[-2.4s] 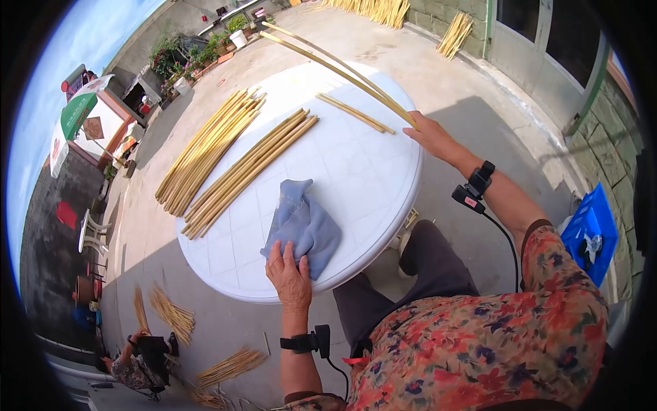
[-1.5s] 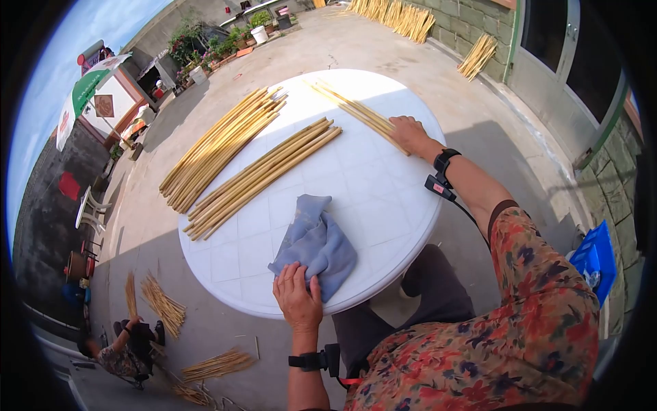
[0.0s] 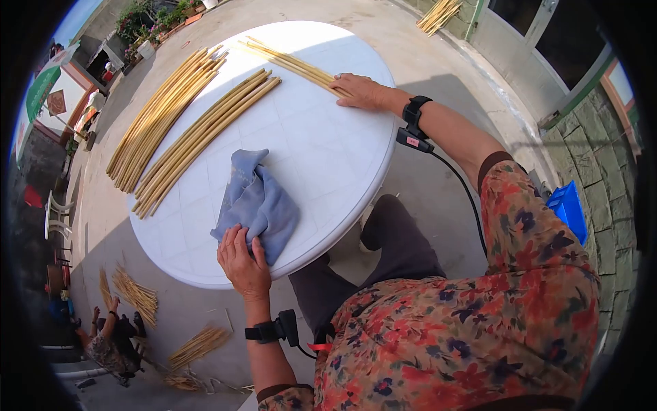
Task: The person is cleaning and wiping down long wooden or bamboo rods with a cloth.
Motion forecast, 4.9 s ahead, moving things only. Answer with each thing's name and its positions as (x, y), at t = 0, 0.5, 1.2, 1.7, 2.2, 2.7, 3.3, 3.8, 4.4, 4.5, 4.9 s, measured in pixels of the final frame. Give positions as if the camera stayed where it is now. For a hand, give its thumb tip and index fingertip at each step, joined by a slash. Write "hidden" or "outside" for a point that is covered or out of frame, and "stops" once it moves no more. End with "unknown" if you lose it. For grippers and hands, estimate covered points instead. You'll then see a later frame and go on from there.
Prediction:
blue-gray cloth: (257, 206) (257, 206) (257, 206) (257, 206) (257, 203) (254, 228) (251, 225) (234, 214) (241, 216) (235, 215) (216, 222)
pair of bamboo rods: hidden hidden (213, 146) (218, 155) (252, 224) (244, 217) (222, 230) (202, 213) (205, 222) (214, 223) (275, 242)
left hand: (254, 238)/(245, 229) (256, 238)/(245, 229) (260, 241)/(248, 233) (241, 240)/(229, 235) (241, 237)/(226, 228) (233, 238)/(237, 226) (252, 221)/(252, 210) (228, 212)/(224, 200) (221, 207)/(229, 199) (212, 212)/(223, 202) (187, 228)/(200, 213)
right hand: (338, 101)/(332, 85) (267, 103)/(263, 88) (246, 121)/(243, 120) (271, 138)/(269, 134) (327, 232)/(317, 218) (298, 235)/(298, 231) (268, 243)/(265, 237) (280, 238)/(282, 228) (273, 241)/(272, 234) (274, 241)/(274, 233) (348, 252)/(351, 241)

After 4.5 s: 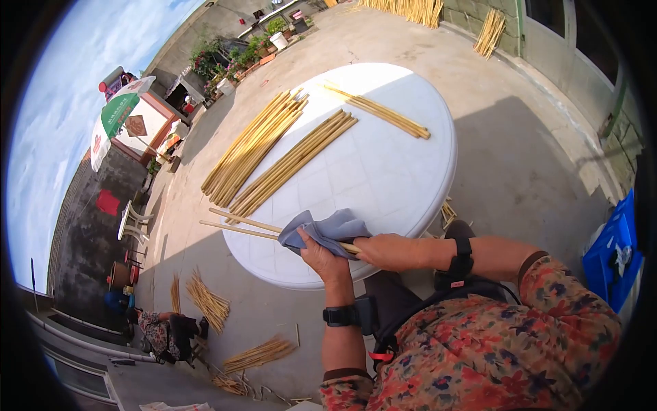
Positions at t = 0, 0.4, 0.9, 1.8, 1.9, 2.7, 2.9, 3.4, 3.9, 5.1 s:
blue-gray cloth: (322, 230) (303, 237) (307, 231) (329, 242) (329, 233) (313, 229) (302, 229) (295, 238) (300, 256) (311, 239)
pair of bamboo rods: (303, 235) (355, 258) (414, 206) (313, 233) (313, 236) (322, 237) (344, 247) (412, 226) (391, 170) (341, 256)
left hand: (301, 226)/(311, 220) (275, 240)/(288, 229) (269, 241)/(283, 222) (321, 240)/(327, 225) (306, 235)/(316, 221) (286, 228)/(298, 216) (278, 232)/(290, 222) (268, 242)/(282, 225) (282, 267)/(292, 247) (292, 231)/(305, 219)
right hand: (354, 254)/(355, 247) (419, 268)/(422, 259) (504, 257)/(502, 253) (378, 245)/(366, 229) (376, 245)/(364, 231) (387, 261)/(387, 254) (421, 267)/(416, 259) (509, 258)/(506, 259) (488, 233)/(481, 230) (416, 269)/(403, 257)

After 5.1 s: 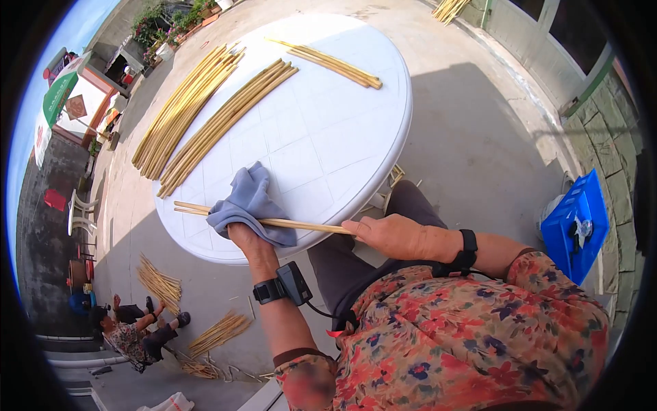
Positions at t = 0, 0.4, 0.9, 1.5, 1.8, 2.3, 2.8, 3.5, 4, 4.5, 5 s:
blue-gray cloth: (248, 207) (254, 192) (246, 198) (268, 207) (270, 211) (275, 201) (267, 205) (263, 211) (264, 207) (263, 209) (267, 204)
pair of bamboo rods: (282, 223) (354, 217) (371, 211) (307, 103) (262, 173) (260, 199) (246, 206) (305, 210) (386, 194) (296, 184) (259, 218)
left hand: (226, 199)/(241, 184) (238, 175)/(254, 161) (218, 193)/(241, 169) (234, 211)/(243, 192) (247, 207)/(251, 190) (270, 197)/(265, 189) (250, 200)/(252, 191) (249, 187)/(252, 174) (247, 212)/(251, 198) (261, 209)/(256, 197) (270, 199)/(261, 189)
right hand: (369, 235)/(352, 221) (440, 233)/(428, 221) (476, 226)/(467, 216) (421, 175)/(409, 173) (330, 193)/(320, 192) (323, 215)/(324, 226) (327, 218)/(325, 216) (422, 224)/(414, 218) (490, 229)/(486, 229) (410, 208)/(405, 218) (336, 228)/(337, 246)

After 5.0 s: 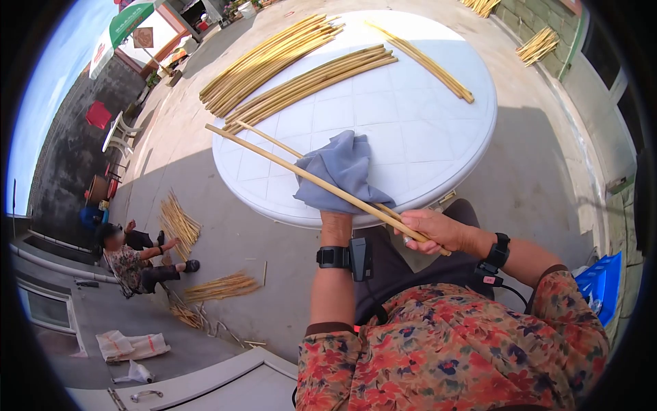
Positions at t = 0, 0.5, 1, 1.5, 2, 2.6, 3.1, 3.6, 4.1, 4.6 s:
blue-gray cloth: (339, 173) (336, 175) (315, 179) (364, 181) (369, 153) (368, 208) (330, 192) (288, 166) (323, 180) (332, 181)
pair of bamboo rods: (331, 183) (397, 220) (476, 200) (355, 175) (380, 99) (382, 214) (445, 200) (487, 90) (398, 114) (346, 132)
left hand: (345, 169)/(337, 157) (339, 171)/(334, 160) (298, 176)/(308, 158) (354, 176)/(352, 160) (387, 153)/(388, 143) (378, 221)/(382, 210) (336, 204)/(341, 193) (279, 159)/(286, 148) (293, 170)/(313, 154) (312, 180)/(321, 165)
right hand: (406, 215)/(400, 232) (495, 261)/(488, 268) (536, 276)/(530, 280) (446, 229)/(439, 227) (459, 212)/(453, 193) (482, 208)/(482, 201) (537, 201)/(538, 196) (549, 195)/(546, 193) (452, 194)/(438, 195) (410, 202)/(402, 208)

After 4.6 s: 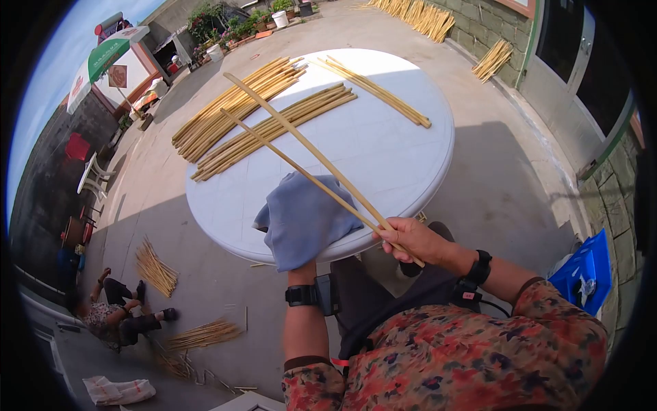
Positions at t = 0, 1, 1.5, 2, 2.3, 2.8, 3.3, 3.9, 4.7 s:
blue-gray cloth: (306, 219) (300, 219) (291, 218) (303, 219) (303, 216) (302, 218) (300, 221) (304, 221) (298, 215)
pair of bamboo rods: (316, 170) (328, 235) (415, 231) (315, 208) (304, 213) (301, 206) (304, 203) (300, 217) (361, 241)
left hand: (287, 219)/(294, 205) (334, 211)/(321, 210) (321, 221)/(308, 217) (313, 218)/(305, 215) (316, 214)/(307, 210) (316, 210)/(305, 206) (315, 213)/(301, 207) (318, 215)/(303, 205) (282, 205)/(294, 198)
right hand: (384, 229)/(377, 236) (428, 267)/(423, 259) (491, 281)/(488, 279) (388, 245)/(381, 264) (373, 249)/(364, 261) (381, 250)/(369, 242) (385, 237)/(378, 218) (363, 254)/(362, 240) (447, 277)/(446, 262)

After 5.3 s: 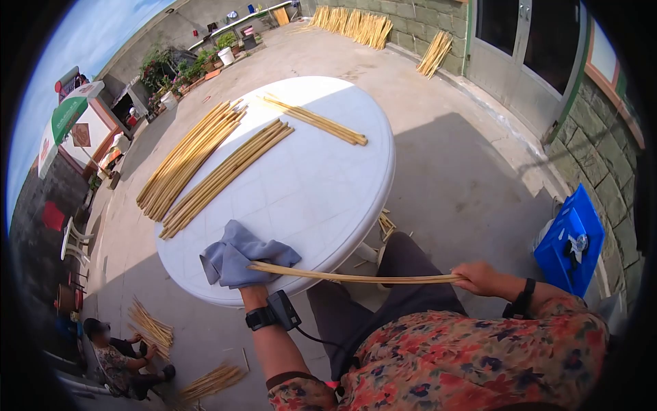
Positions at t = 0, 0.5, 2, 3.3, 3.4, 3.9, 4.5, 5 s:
blue-gray cloth: (244, 256) (236, 262) (250, 253) (228, 264) stops
pair of bamboo rods: (357, 278) (349, 245) (291, 263) (313, 104) (312, 107) (312, 109) (313, 113) (302, 117)
left hand: (237, 241)/(240, 236) (253, 253)/(239, 251) (236, 240)/(246, 235) (210, 258)/(223, 256) stops
right hand: (453, 284)/(451, 273) (451, 254)/(450, 246) (368, 271)/(369, 263) (341, 117)/(350, 116) (340, 119)/(347, 117) (351, 117)/(346, 112) (347, 121)/(343, 120) (316, 118)/(311, 111)

